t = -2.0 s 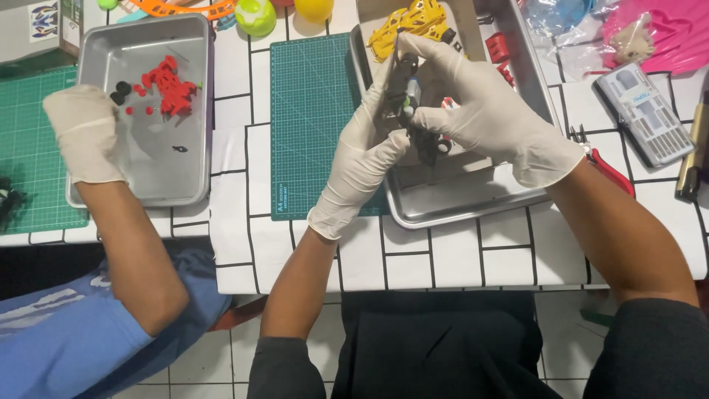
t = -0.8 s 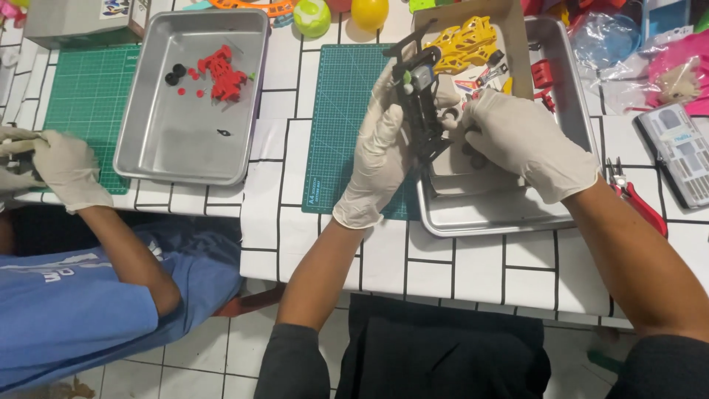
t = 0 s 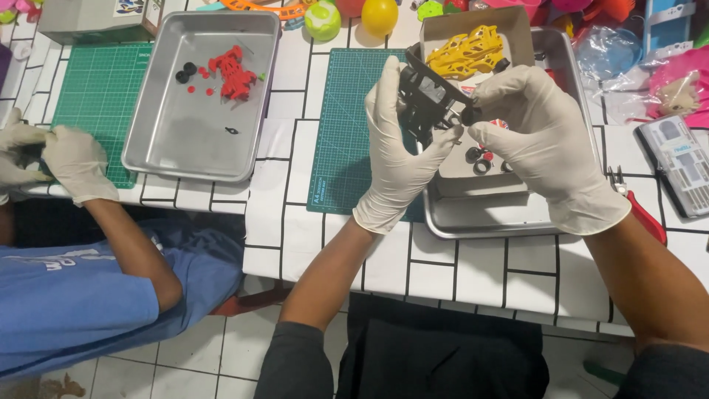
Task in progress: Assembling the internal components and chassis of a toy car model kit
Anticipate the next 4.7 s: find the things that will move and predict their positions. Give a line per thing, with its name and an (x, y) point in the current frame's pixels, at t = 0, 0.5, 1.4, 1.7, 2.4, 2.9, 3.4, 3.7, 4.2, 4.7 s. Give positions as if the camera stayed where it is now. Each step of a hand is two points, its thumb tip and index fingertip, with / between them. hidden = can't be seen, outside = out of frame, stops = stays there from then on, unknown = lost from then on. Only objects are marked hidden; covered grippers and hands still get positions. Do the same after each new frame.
black toy car chassis: (430, 100) (434, 99) (440, 110) (442, 115) (444, 116) (445, 117) (445, 116) (445, 117) (452, 126) (454, 106)
small black wheel: (471, 114) (470, 118) (472, 136) (472, 144) (469, 149) (467, 148) (468, 148) (469, 145) (468, 154) (473, 124)
left hand: (459, 128)/(387, 66) (461, 129)/(390, 72) (466, 143)/(413, 70) (470, 150)/(427, 75) (462, 149)/(431, 75) (463, 148)/(429, 76) (461, 149)/(431, 76) (472, 160)/(433, 78) (466, 160)/(431, 60) (437, 133)/(426, 74)
right hand: (470, 127)/(483, 97) (464, 133)/(483, 111) (462, 153)/(486, 127) (465, 161)/(489, 117) (464, 165)/(474, 119) (458, 163)/(471, 124) (456, 163)/(471, 125) (456, 163)/(474, 122) (455, 172)/(484, 46) (463, 154)/(491, 38)

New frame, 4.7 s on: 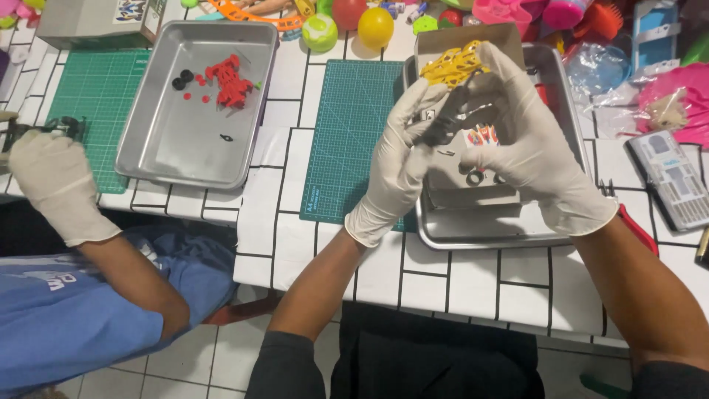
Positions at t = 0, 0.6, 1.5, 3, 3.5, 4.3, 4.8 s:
black toy car chassis: (448, 115) (439, 128) (439, 129) (440, 120) (441, 123) (430, 114) (436, 122)
small black wheel: (466, 133) (472, 104) (468, 107) (468, 95) (475, 103) (488, 100) (467, 94)
left hand: (430, 142)/(420, 82) (407, 110)/(418, 83) (422, 124)/(405, 71) (430, 124)/(396, 70) (430, 126)/(411, 81) (420, 119)/(393, 74) (427, 124)/(406, 76)
right hand: (456, 163)/(485, 49) (475, 111)/(472, 94) (467, 113)/(477, 89) (488, 82)/(497, 47) (480, 91)/(479, 94) (488, 110)/(481, 86) (471, 107)/(472, 79)

